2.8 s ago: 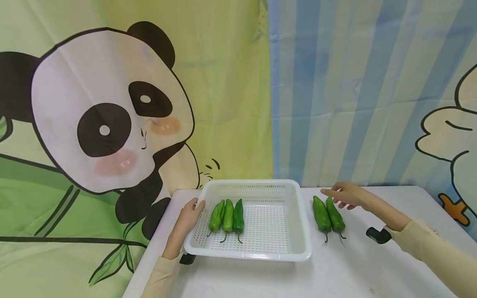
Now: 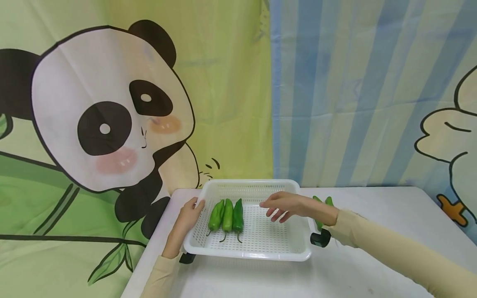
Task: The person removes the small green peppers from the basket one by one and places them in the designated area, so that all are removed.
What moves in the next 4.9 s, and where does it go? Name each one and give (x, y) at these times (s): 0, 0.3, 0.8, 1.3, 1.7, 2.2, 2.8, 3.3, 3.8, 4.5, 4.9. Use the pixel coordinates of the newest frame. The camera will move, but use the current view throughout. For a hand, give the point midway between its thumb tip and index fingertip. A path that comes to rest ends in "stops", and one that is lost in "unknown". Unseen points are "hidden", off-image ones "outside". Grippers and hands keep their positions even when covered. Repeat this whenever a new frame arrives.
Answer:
dark green pepper: (238, 216) (238, 216) (238, 216) (238, 216) (238, 216) (238, 216) (238, 216) (240, 217) (241, 218) (245, 218) (249, 216)
right hand: (262, 208) (251, 210) (244, 212) (244, 213) (242, 214) (237, 220) (235, 221) (237, 221) (238, 221) (241, 221) (245, 218)

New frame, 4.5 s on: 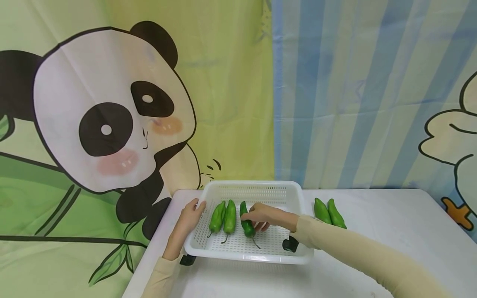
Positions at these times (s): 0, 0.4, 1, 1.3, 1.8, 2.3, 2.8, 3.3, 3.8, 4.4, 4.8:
dark green pepper: (246, 219) (251, 218) (257, 219) (259, 218) (264, 221) (274, 215) (284, 209) (295, 204) (309, 204) (326, 206) (342, 207)
right hand: (242, 223) (246, 219) (252, 221) (255, 220) (260, 223) (271, 216) (281, 211) (292, 206) (306, 204) (323, 206) (340, 206)

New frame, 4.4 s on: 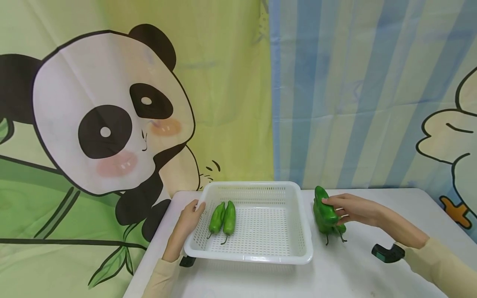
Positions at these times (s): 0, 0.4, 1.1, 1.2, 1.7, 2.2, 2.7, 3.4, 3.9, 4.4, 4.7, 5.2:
dark green pepper: (325, 206) (341, 207) (349, 218) (348, 217) (349, 217) (349, 217) stops
right hand: (322, 206) (339, 206) (347, 218) (347, 219) (348, 217) (347, 215) (347, 216) (346, 214) (345, 210) (335, 207) (327, 204) (313, 203)

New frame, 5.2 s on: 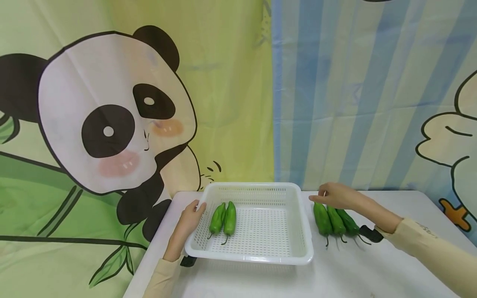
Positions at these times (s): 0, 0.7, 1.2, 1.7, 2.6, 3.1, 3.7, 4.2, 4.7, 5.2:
right hand: (313, 203) (298, 201) (288, 201) (277, 199) (252, 206) (243, 213) (236, 216) (231, 216) stops

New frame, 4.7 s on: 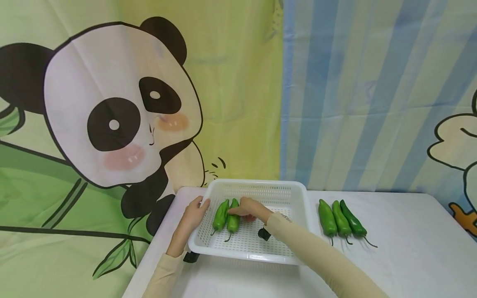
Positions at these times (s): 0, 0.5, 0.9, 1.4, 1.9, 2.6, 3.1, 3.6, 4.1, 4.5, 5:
light green pepper: (233, 216) (236, 216) (239, 215) (245, 214) (253, 213) (267, 211) (277, 212) (293, 211) (311, 215) (326, 215) (350, 215)
right hand: (233, 214) (235, 215) (238, 216) (244, 214) (252, 212) (266, 209) (277, 210) (296, 208) (312, 211) (324, 210) (349, 208)

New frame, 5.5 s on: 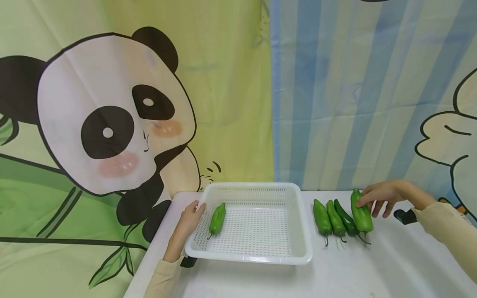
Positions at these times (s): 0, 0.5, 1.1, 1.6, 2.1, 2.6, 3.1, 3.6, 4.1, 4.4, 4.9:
light green pepper: (361, 212) (372, 215) (364, 219) (361, 221) (361, 221) (362, 223) (362, 223) (362, 223) (362, 223) (362, 223) hidden
right hand: (360, 206) (368, 208) (361, 212) (357, 215) (357, 216) (358, 215) (351, 203) (333, 205) (318, 206) (309, 208) (293, 214)

